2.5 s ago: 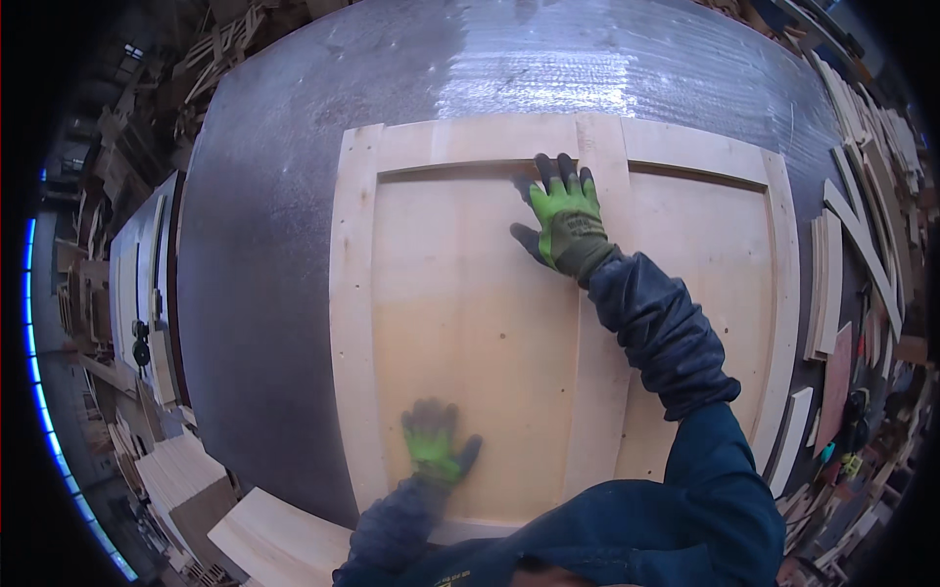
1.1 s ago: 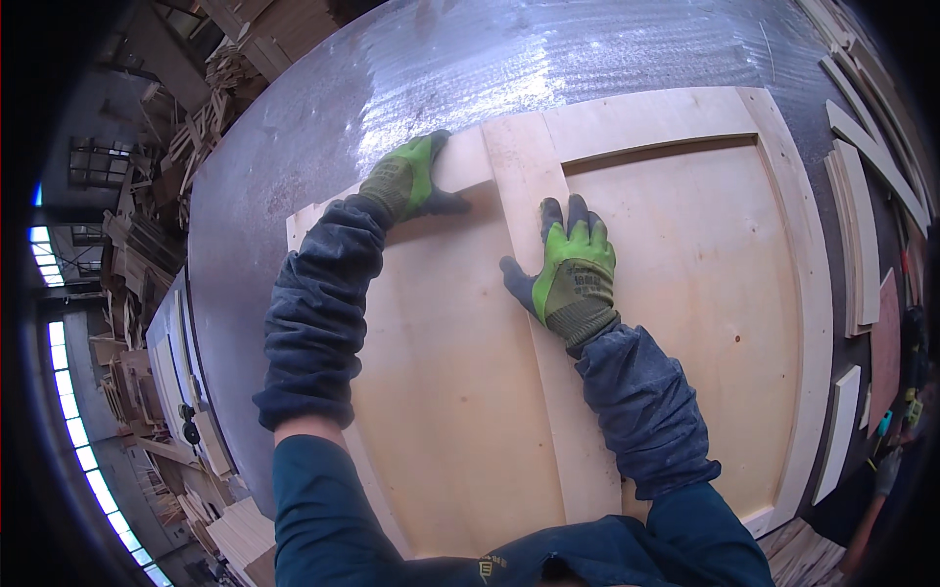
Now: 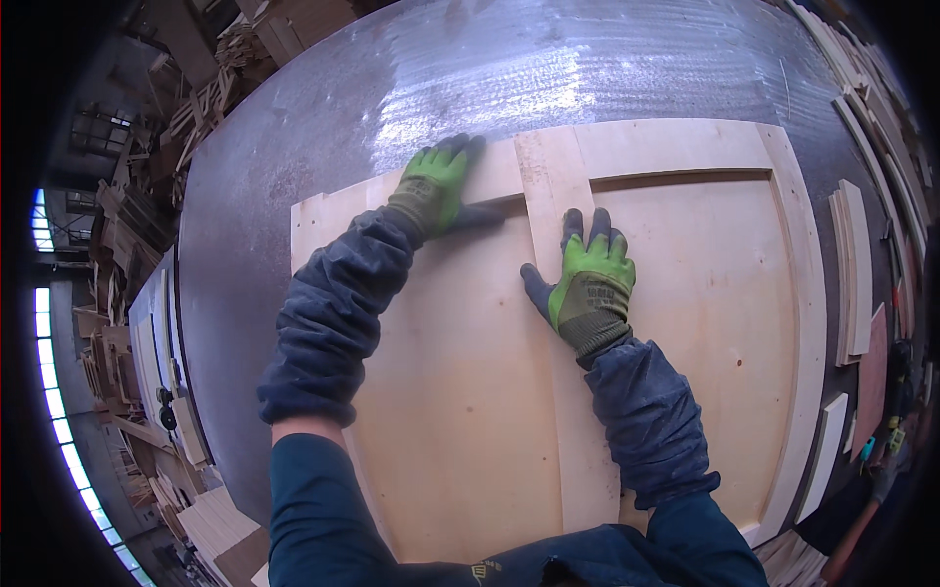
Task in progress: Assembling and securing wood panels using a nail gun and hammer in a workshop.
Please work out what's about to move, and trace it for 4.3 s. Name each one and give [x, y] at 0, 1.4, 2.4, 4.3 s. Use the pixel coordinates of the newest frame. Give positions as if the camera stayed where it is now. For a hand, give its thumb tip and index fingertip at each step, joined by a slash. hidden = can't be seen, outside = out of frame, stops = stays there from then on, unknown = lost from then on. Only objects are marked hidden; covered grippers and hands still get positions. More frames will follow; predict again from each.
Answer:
long wooden slat: [573, 323] [582, 313] [560, 326] [514, 512]
left hand: [497, 197]/[476, 134] [499, 200]/[481, 127] [446, 143]/[438, 133] [501, 462]/[490, 429]
right hand: [538, 266]/[583, 206] [545, 263]/[588, 206] [479, 104]/[496, 83] [639, 559]/[662, 546]

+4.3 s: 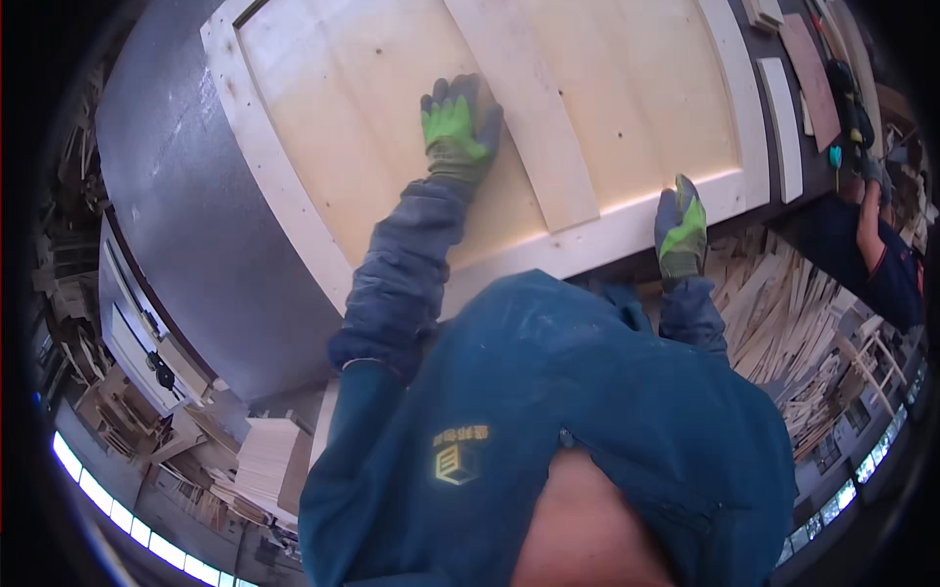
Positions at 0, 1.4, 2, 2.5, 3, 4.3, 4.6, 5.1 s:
long wooden slat: [529, 95] [432, 51] [557, 48] [482, 45] stops
short wooden spacer board: [781, 129] [769, 87] [717, 171] [707, 158] [704, 174] [702, 168] [702, 165] [688, 163]
left hand: [497, 108]/[476, 75] [571, 132]/[511, 95] [640, 164]/[616, 135] [693, 193]/[679, 141] [697, 207]/[693, 159] [727, 192]/[724, 141] [724, 191]/[724, 140] [716, 186]/[715, 132]
right hand: [671, 197]/[685, 182] [773, 131]/[791, 114] [738, 187]/[732, 144] [703, 202]/[708, 160] [733, 175]/[760, 147] [780, 169]/[794, 153] [778, 164]/[788, 146] [853, 105]/[856, 101]

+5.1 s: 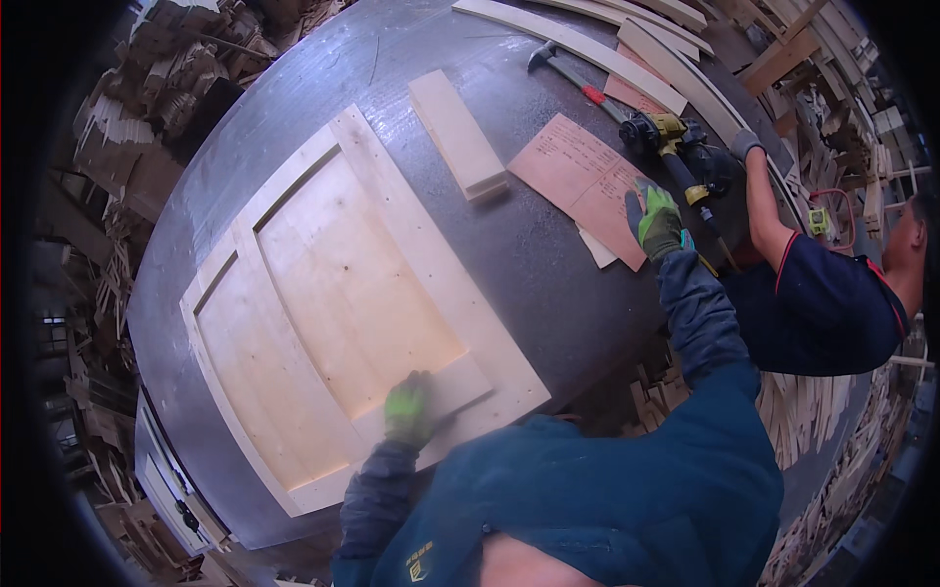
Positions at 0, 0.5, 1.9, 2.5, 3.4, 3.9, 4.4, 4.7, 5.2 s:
long wooden slat: [286, 345] [286, 345] [286, 345] [286, 345] [286, 345] [344, 367] [356, 371] [355, 373] [317, 340]
short wooden spacer board: [429, 401] [435, 401] [437, 411] [430, 407] [434, 418] [438, 424] [442, 427] [443, 426] [423, 418]
claw hammer with red band: [582, 84] [599, 69] [527, 452] [537, 434] [532, 401] [566, 346] [582, 341] stops
left hand: [454, 415]/[427, 372] [467, 410]/[442, 368] [353, 433]/[335, 423] [463, 419]/[434, 383] [474, 413]/[442, 387] [349, 404]/[312, 394] [356, 382]/[311, 370] [357, 383]/[316, 374] [343, 374]/[307, 367]
right hand: [636, 193]/[644, 179] [624, 102]/[630, 98] [542, 422]/[537, 430] [542, 412]/[542, 419] [533, 416]/[545, 405] [520, 358]/[525, 333] [427, 436]/[424, 406] [425, 436]/[424, 405] [403, 435]/[410, 404]

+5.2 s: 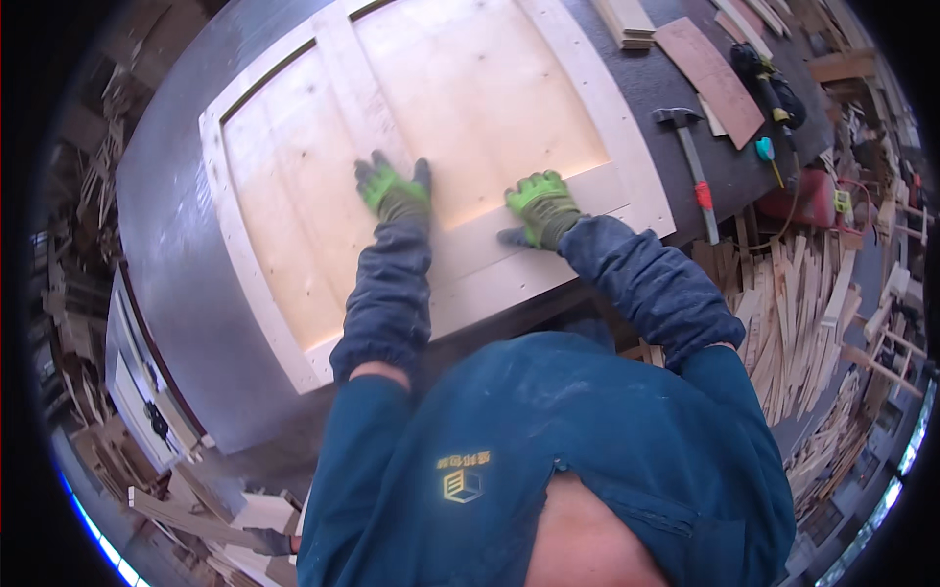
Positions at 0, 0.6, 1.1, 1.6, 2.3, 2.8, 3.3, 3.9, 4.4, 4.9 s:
long wooden slat: [379, 139] [378, 130] [385, 126] [401, 122] [368, 131] [412, 182] [412, 195] [418, 188] [398, 152] [397, 104]
short wooden spacer board: [532, 220] [535, 216] [555, 226] [725, 80] [726, 87] stops
yellow and black nail gun: [768, 88] [768, 88] [768, 88] [768, 88] [772, 77] [780, 127] [782, 216] [519, 301] [557, 231] [534, 45]
left hand: [429, 161]/[378, 151] [426, 155]/[376, 145] [428, 153]/[380, 142] [432, 147]/[387, 134] [398, 170]/[355, 161] [437, 170]/[384, 160] [432, 180]/[393, 161] [443, 186]/[413, 162] [446, 197]/[420, 172] [348, 68]/[342, 64]
right hand: [509, 235]/[522, 199] [510, 240]/[512, 189] [523, 253]/[516, 219] [712, 40]/[728, 39] [787, 109]/[802, 102] [744, 112]/[743, 104] [800, 250]/[787, 235] [500, 332]/[507, 314] [537, 246]/[538, 234] [523, 23]/[518, 43]

